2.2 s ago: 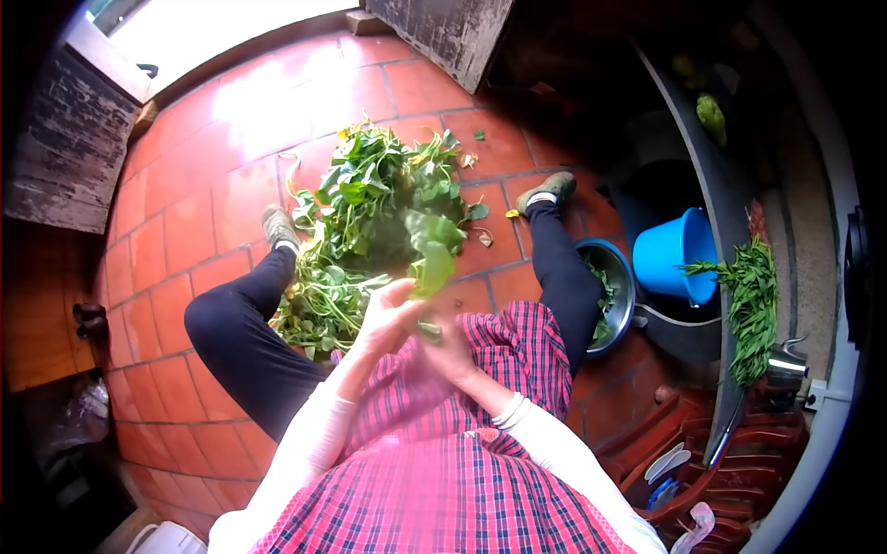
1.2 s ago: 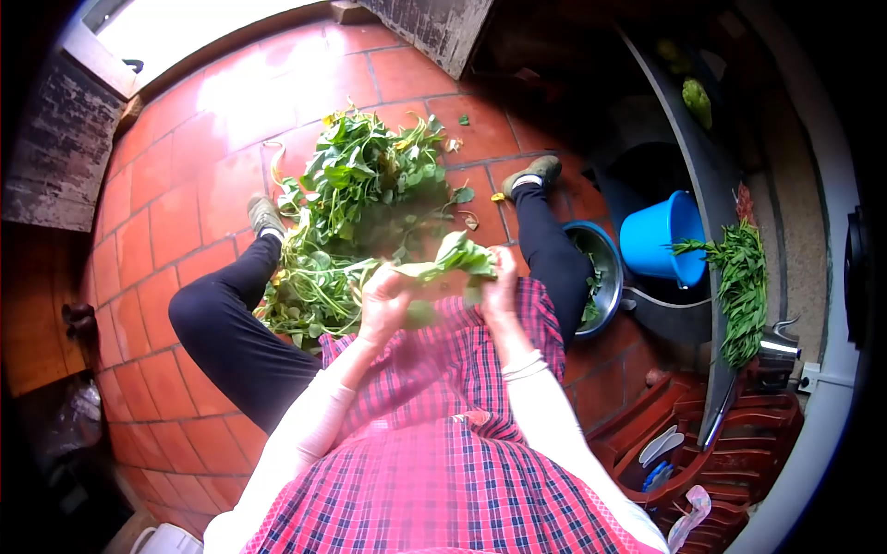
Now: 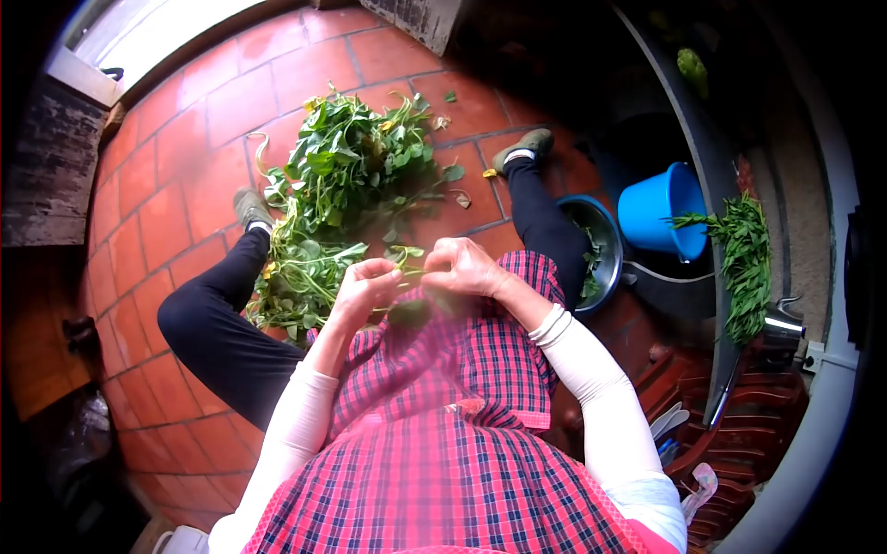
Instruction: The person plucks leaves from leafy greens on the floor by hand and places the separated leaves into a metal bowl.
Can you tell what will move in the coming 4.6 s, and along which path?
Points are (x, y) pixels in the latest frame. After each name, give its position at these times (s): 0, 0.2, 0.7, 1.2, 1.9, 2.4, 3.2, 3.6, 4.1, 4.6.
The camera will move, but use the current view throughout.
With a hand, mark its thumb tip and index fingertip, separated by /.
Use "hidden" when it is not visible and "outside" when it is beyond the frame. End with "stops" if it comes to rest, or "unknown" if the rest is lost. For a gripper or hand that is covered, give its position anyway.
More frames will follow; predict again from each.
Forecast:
leafy green vine stem: (406, 274) (403, 270) (387, 282) (402, 283) (356, 278) hidden hidden hidden hidden hidden
leafy green vine stem: hidden hidden hidden hidden hidden (401, 170) (402, 196) (360, 251) (361, 278) (376, 282)
left hand: (398, 273)/(400, 273) (399, 272)/(399, 272) (386, 288)/(383, 288) (397, 289)/(394, 286) (355, 309)/(349, 307) (410, 197)/(407, 198) (381, 195)/(383, 195) (355, 236)/(351, 234) (342, 236)/(343, 238) (351, 245)/(346, 250)
right hand: (428, 280)/(430, 267) (429, 274)/(430, 272) (447, 220)/(443, 221) (417, 268)/(415, 266) (613, 204)/(614, 204) (578, 245)/(582, 234) (483, 226)/(477, 215) (413, 232)/(414, 237) (377, 281)/(379, 291) (397, 276)/(386, 279)

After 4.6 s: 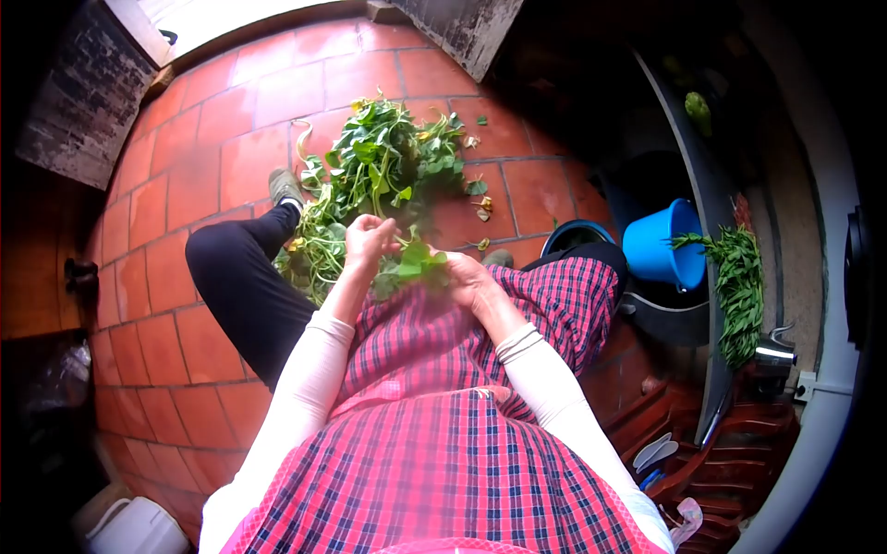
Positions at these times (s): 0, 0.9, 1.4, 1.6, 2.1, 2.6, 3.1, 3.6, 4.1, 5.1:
leafy green vine stem: hidden (446, 151) (435, 146) (441, 135) (445, 173) (427, 215) (406, 230) (404, 246) (390, 240) (358, 259)
handful of plucked leaves: hidden hidden hidden hidden hidden hidden hidden (448, 256) (482, 230) (589, 248)
left hand: (390, 219)/(383, 223) (404, 209)/(400, 204) (395, 222)/(389, 213) (405, 170)/(405, 167) (437, 176)/(438, 184) (410, 219)/(416, 219) (390, 224)/(399, 228) (389, 229)/(396, 232) (373, 220)/(379, 216) (344, 285)/(338, 291)
right hand: (427, 252)/(415, 255) (478, 189)/(469, 197) (430, 160)/(440, 162) (454, 152)/(459, 150) (468, 198)/(460, 196) (449, 226)/(453, 235) (437, 223)/(432, 218) (443, 228)/(444, 231) (484, 198)/(475, 201) (586, 247)/(587, 247)

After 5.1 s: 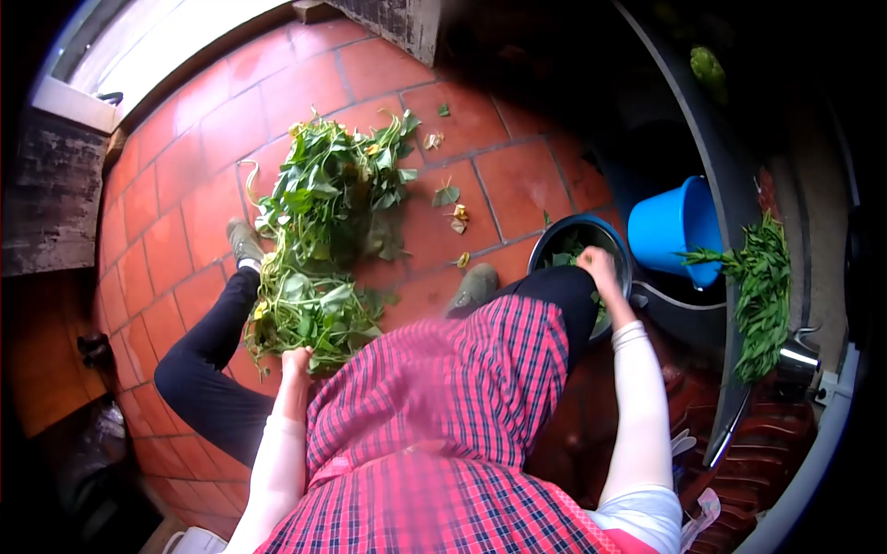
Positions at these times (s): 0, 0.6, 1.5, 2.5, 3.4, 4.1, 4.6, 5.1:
leafy green vine stem: (392, 145) (392, 145) (374, 200) (327, 246) (330, 301) (348, 314) stops
left hand: (311, 345)/(309, 348) (382, 286)/(383, 272) (298, 275)/(304, 267) (335, 260)/(351, 271) (325, 298)/(327, 295) (332, 300)/(337, 294) stops
right hand: (578, 258)/(580, 257) (397, 159)/(405, 154) (419, 228)/(420, 231) (382, 301)/(360, 286) (357, 323)/(359, 323) (383, 316)/(380, 309) (370, 326)/(372, 309) (387, 304)/(391, 304)

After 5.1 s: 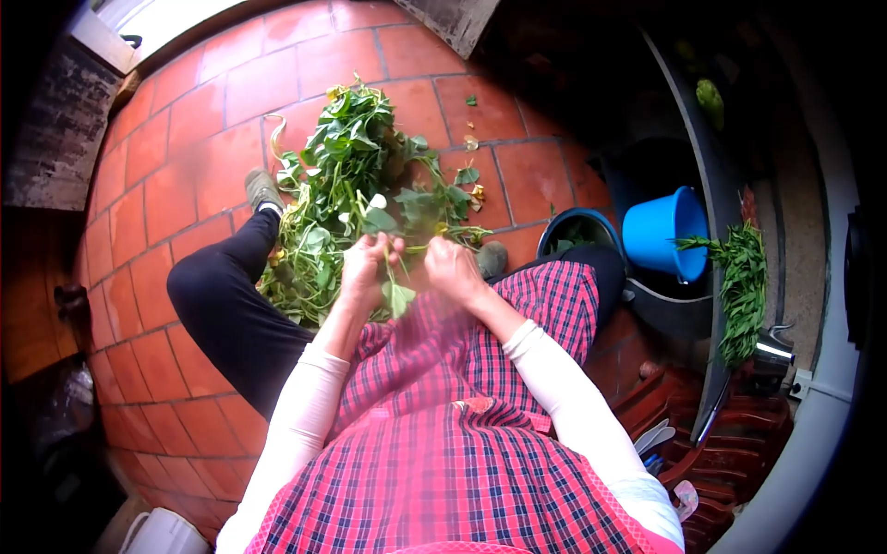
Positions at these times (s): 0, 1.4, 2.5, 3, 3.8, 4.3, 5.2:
leafy green vine stem: (394, 258) (365, 253) hidden hidden hidden hidden hidden
leafy green vine stem: hidden hidden (437, 161) (437, 212) (402, 238) (385, 258) (358, 262)
left hand: (388, 234)/(391, 236) (355, 255)/(359, 254) (363, 237)/(359, 234) (423, 193)/(428, 189) (394, 212)/(393, 212) (378, 228)/(383, 214) (340, 232)/(344, 229)
right hand: (434, 249)/(436, 251) (554, 196)/(554, 197) (450, 170)/(454, 170) (451, 218)/(444, 227) (426, 248)/(423, 247) (471, 210)/(468, 207) (403, 269)/(395, 265)

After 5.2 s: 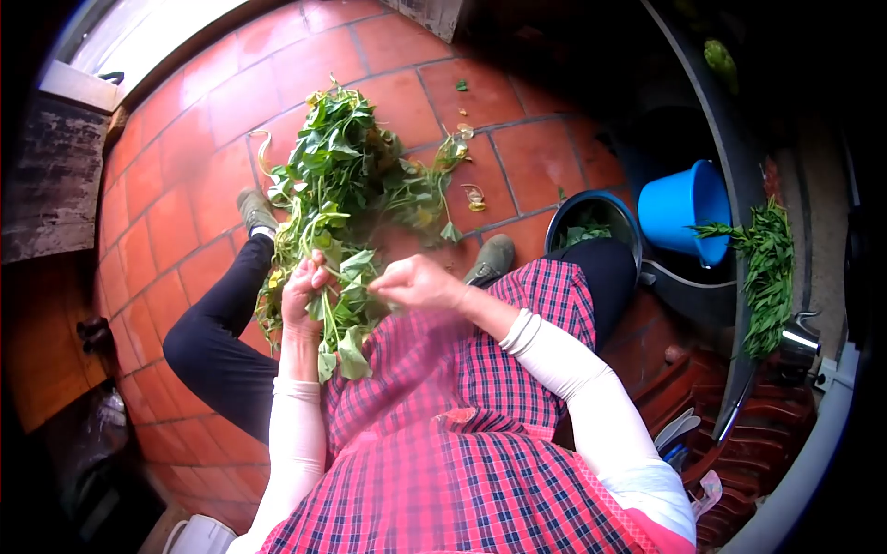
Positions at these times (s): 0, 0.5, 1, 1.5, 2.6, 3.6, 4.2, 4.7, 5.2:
leafy green vine stem: (423, 205) (424, 196) (430, 187) (408, 240) (375, 235) (275, 272) hidden hidden hidden
leafy green vine stem: hidden hidden hidden hidden hidden (399, 245) (438, 202) (477, 177) (435, 215)
leafy green vine stem: hidden hidden hidden hidden hidden hidden (371, 194) (397, 266) (324, 286)
left hand: (315, 261)/(318, 258) (309, 294)/(291, 289) (385, 236)/(386, 232) (402, 215)/(413, 218) (344, 229)/(362, 232) (284, 292)/(278, 295) (403, 232)/(412, 212) (384, 270)/(395, 248) (459, 237)/(448, 215)
right hand: (384, 293)/(376, 289) (457, 209)/(458, 210) (459, 185)/(459, 192) (452, 261)/(447, 260) (403, 311)/(400, 302) (416, 246)/(417, 230) (420, 270)/(421, 250) (487, 171)/(491, 182) (439, 217)/(449, 218)

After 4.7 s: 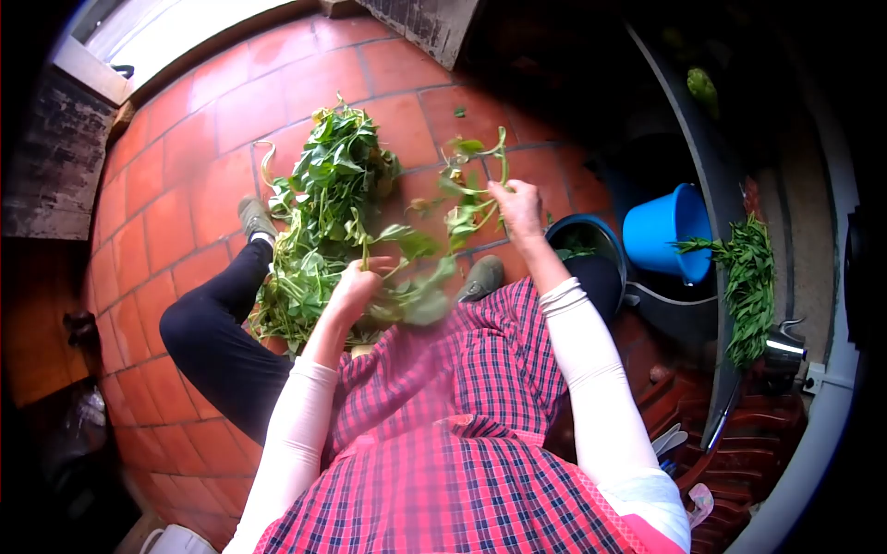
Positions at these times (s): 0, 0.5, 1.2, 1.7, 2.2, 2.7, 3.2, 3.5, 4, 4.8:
leafy green vine stem: (474, 194) (436, 225) (392, 267) (383, 281) (369, 283) (379, 292) (345, 285) (325, 295) hidden hidden
leafy green vine stem: (399, 270) (329, 285) hidden hidden hidden hidden hidden hidden hidden hidden
leafy green vine stem: hidden hidden hidden hidden hidden hidden hidden hidden (395, 203) (369, 265)
handful of plucked leaves: hidden hidden hidden hidden hidden hidden (531, 213) (595, 239) hidden hidden
left hand: (384, 277)/(394, 258) (458, 245)/(448, 226) (391, 258)/(398, 255) (381, 256)/(389, 251) (352, 263)/(355, 254) (354, 267)/(364, 263) (332, 260)/(337, 260) (320, 305)/(301, 297) (390, 216)/(381, 216) (352, 268)/(355, 260)
right hand: (484, 189)/(487, 199) (441, 226)/(449, 229) (409, 286)/(407, 258) (407, 272)/(414, 274) (377, 298)/(383, 302) (383, 307)/(381, 311) (529, 199)/(532, 200) (591, 238)/(596, 236) (594, 270)/(597, 259) (412, 247)/(405, 233)

